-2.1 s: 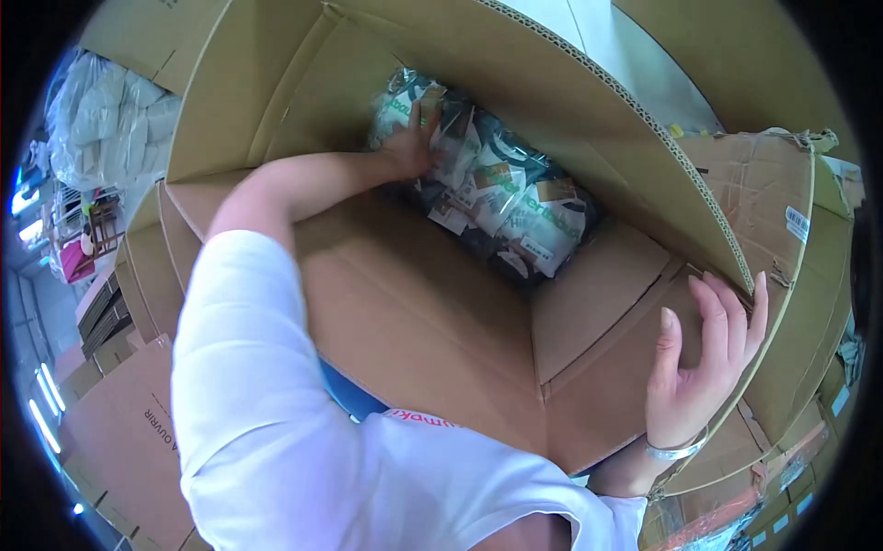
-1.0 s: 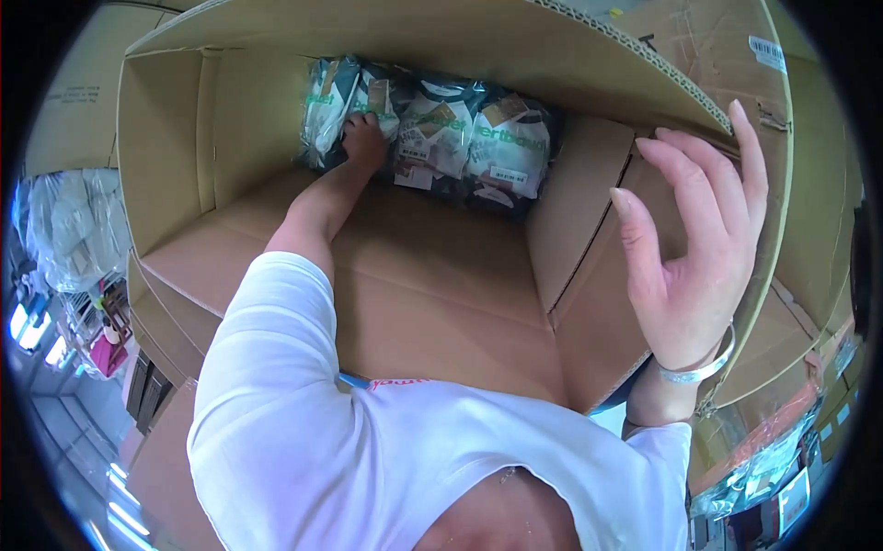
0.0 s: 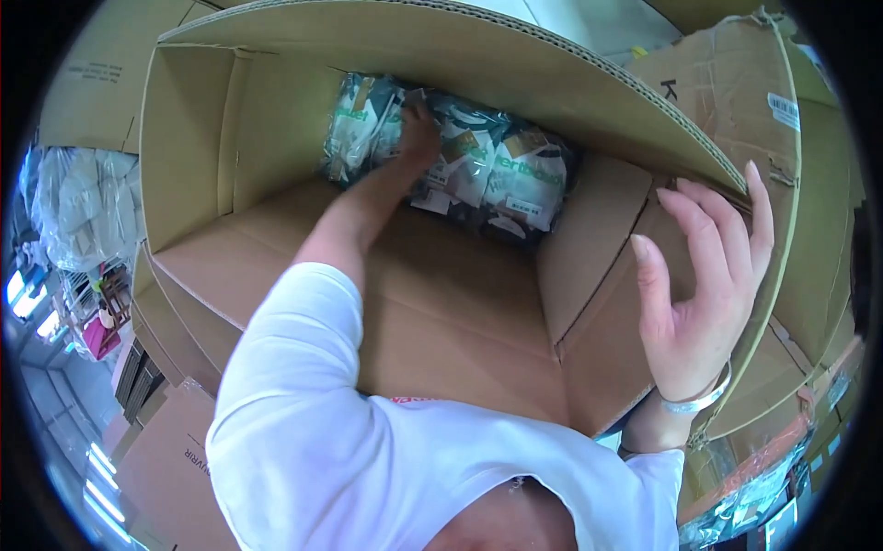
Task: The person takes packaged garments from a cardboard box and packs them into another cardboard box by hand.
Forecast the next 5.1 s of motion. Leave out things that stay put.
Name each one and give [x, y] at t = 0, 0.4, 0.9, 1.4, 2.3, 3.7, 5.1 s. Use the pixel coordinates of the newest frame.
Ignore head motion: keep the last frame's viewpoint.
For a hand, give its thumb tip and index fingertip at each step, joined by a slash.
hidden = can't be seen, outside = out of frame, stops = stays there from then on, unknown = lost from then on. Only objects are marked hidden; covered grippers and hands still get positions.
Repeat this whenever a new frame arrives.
smaller open cardboard box: [428, 227] [427, 238] [429, 238] [419, 227] [438, 220] [466, 210] [475, 219]
bagged green and white garment: hidden hidden hidden hidden hidden [782, 192] [584, 544]
left hand: [438, 129]/[419, 105] [396, 188]/[394, 172] [399, 199]/[395, 195] [385, 157]/[358, 128] [492, 212]/[488, 192] [604, 397]/[617, 385] [434, 440]/[523, 383]
right hand: [658, 237]/[678, 199] [659, 238]/[675, 200] [662, 233]/[676, 198] [658, 229]/[673, 189] [711, 224]/[710, 209] [776, 214]/[783, 211] outside

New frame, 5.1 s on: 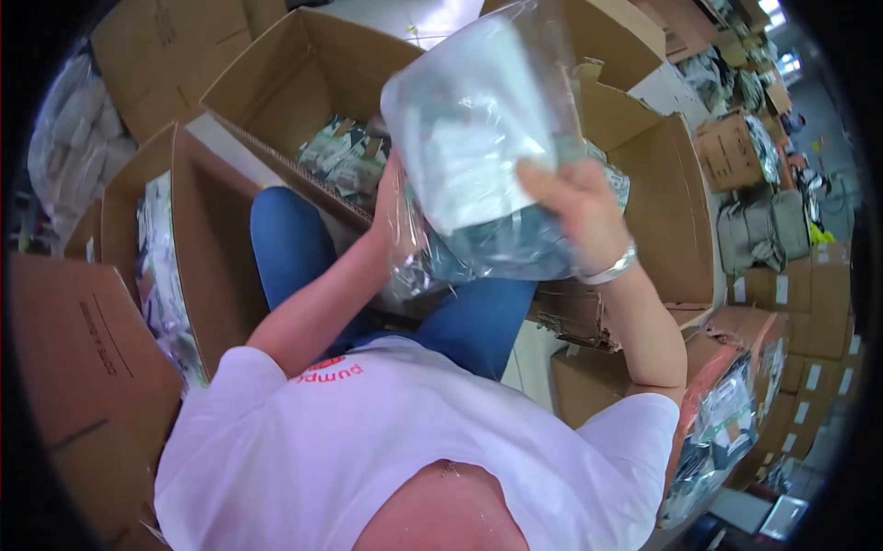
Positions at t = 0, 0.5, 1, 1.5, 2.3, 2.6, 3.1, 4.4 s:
bagged green and white garment: [480, 152] [487, 174] [429, 125] [440, 163] [437, 206] hidden hidden hidden
left hand: [391, 145]/[429, 135] [417, 101]/[464, 137] [394, 74]/[401, 78] [398, 170]/[405, 175] [419, 213]/[404, 201] [456, 224]/[478, 197] [424, 238]/[445, 218] [415, 231]/[430, 215]
right hand: [520, 166]/[513, 161] [559, 157]/[545, 155] [576, 139]/[584, 118] [565, 167]/[565, 152] [564, 168]/[565, 156] [560, 167]/[566, 162] [588, 247]/[608, 240] [575, 257]/[574, 244]

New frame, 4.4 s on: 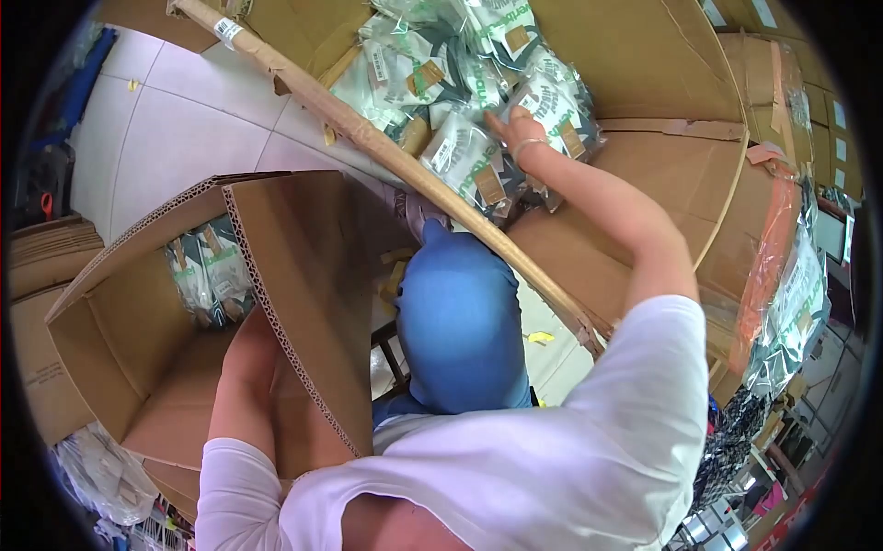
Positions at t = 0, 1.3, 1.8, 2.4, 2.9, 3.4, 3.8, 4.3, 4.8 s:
bagged green and white garment: [545, 117] hidden outside outside outside outside [171, 342] [185, 302] [205, 294]
bagged green and white garment: hidden outside [423, 535] [444, 527] [454, 432] [471, 379] [477, 372] [495, 379] [442, 394]
left hand: [318, 273]/[313, 243] [582, 534]/outside outside/[378, 529] [386, 535]/[387, 504] [392, 515]/[377, 475] [143, 548]/[104, 511] [153, 340]/[158, 319] [237, 290]/[205, 269] [226, 273]/[212, 274]

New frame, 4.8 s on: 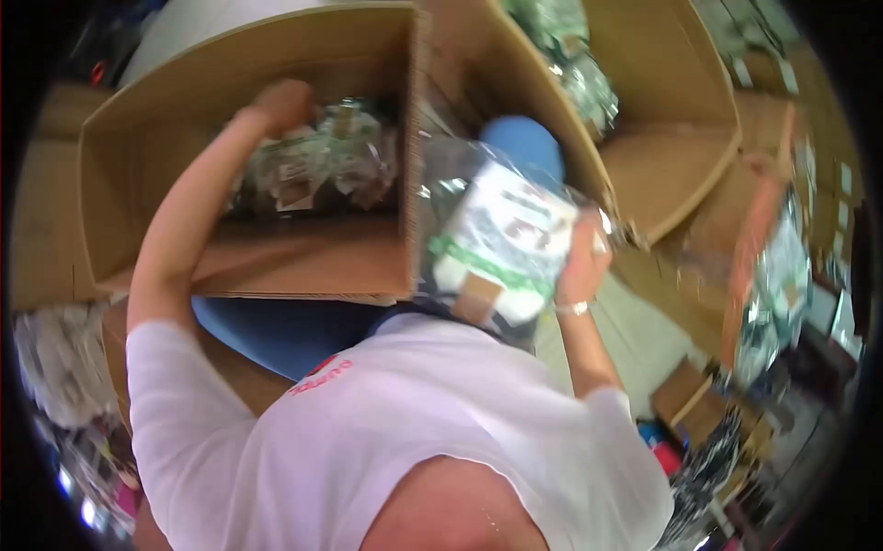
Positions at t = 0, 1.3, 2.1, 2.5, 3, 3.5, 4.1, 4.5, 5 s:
bagged green and white garment: [497, 241] [506, 149] [488, 199] [410, 297] [272, 326] [200, 221] hidden hidden hidden
bagged green and white garment: hidden [496, 92] [661, 39] [464, 206] [273, 171] [204, 171] [234, 161] [235, 158] [241, 163]
left hand: [318, 114]/[298, 116] [501, 165]/[461, 123] [443, 166]/[455, 139] [380, 161]/[411, 154] [175, 274]/[179, 186] [181, 197]/[189, 188] [272, 165]/[233, 150] [267, 172]/[240, 157] [564, 414]/[556, 402]
right hand: [580, 221]/[570, 215] [504, 98]/[525, 93] [715, 112]/[751, 109] [556, 170]/[560, 187] [606, 109]/[636, 65] [555, 101]/[562, 84] [557, 105]/[565, 98] [557, 102]/[564, 90] [545, 113]/[562, 111]

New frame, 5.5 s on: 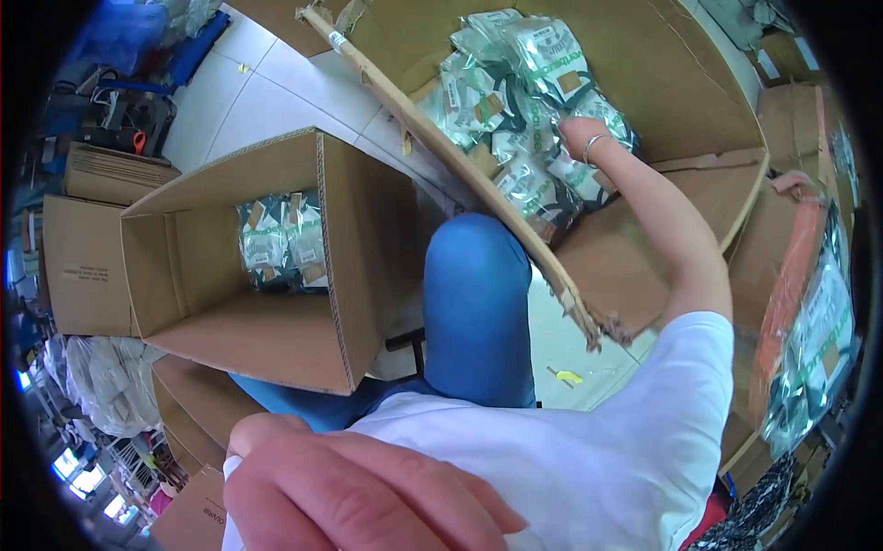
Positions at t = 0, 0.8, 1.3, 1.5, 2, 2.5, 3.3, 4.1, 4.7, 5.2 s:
smaller open cardboard box: [269, 262] [269, 262] [269, 262] [269, 262] [269, 262] [269, 262] [269, 262] [269, 277] [279, 287] [283, 281]
bagged green and white garment: [555, 62] [519, 2] [542, 8] [550, 11] [751, 100] outside outside [196, 271] [233, 239] [237, 248]
left hand: outside [458, 254]/[464, 232] [470, 287]/[475, 263] [466, 285]/[472, 265] [468, 251]/[450, 178] [373, 434]/[382, 369] [433, 397]/[436, 372] [193, 272]/[199, 261] [258, 283]/[257, 281] [294, 300]/[295, 299]
right hand: [569, 142]/[568, 135] [527, 43]/[551, 34] [523, 44]/[543, 49] [543, 54]/[548, 59] [639, 28]/[646, 42] [353, 500]/[398, 496] [479, 425]/[479, 425] [318, 241]/[312, 188] [315, 238]/[328, 187] [322, 246]/[329, 195]

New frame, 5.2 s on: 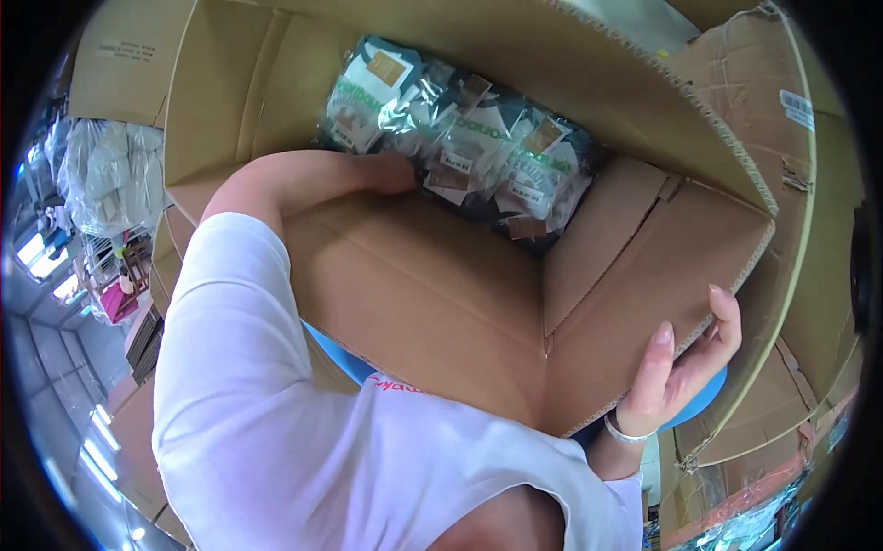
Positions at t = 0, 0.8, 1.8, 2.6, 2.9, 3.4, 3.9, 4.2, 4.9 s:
smaller open cardboard box: [462, 214] [464, 211] [443, 207] [427, 129] [450, 149] [462, 178] [440, 187] [449, 182] [443, 194]
bagged green and white garment: [373, 96] [375, 96] [381, 97] [399, 106] stops
bagged green and white garment: hidden hidden hidden hidden [744, 198] [744, 198] [729, 163] [709, 169] [731, 140]
left hand: [401, 191]/[400, 188] [434, 99]/[429, 102] [422, 100]/[396, 69] [521, 270]/[524, 245] [551, 426]/[537, 401] [594, 433]/[600, 403] [606, 419]/[602, 393] [604, 424]/[602, 397] [606, 411]/[604, 381]
right hand: [668, 333]/[717, 285] [665, 337]/[716, 290] [660, 337]/[712, 293] [631, 385]/[657, 362] [627, 473]/[629, 468] [759, 237]/[766, 226] [725, 167]/[732, 178] [698, 204]/[709, 196] [750, 164]/[762, 145]

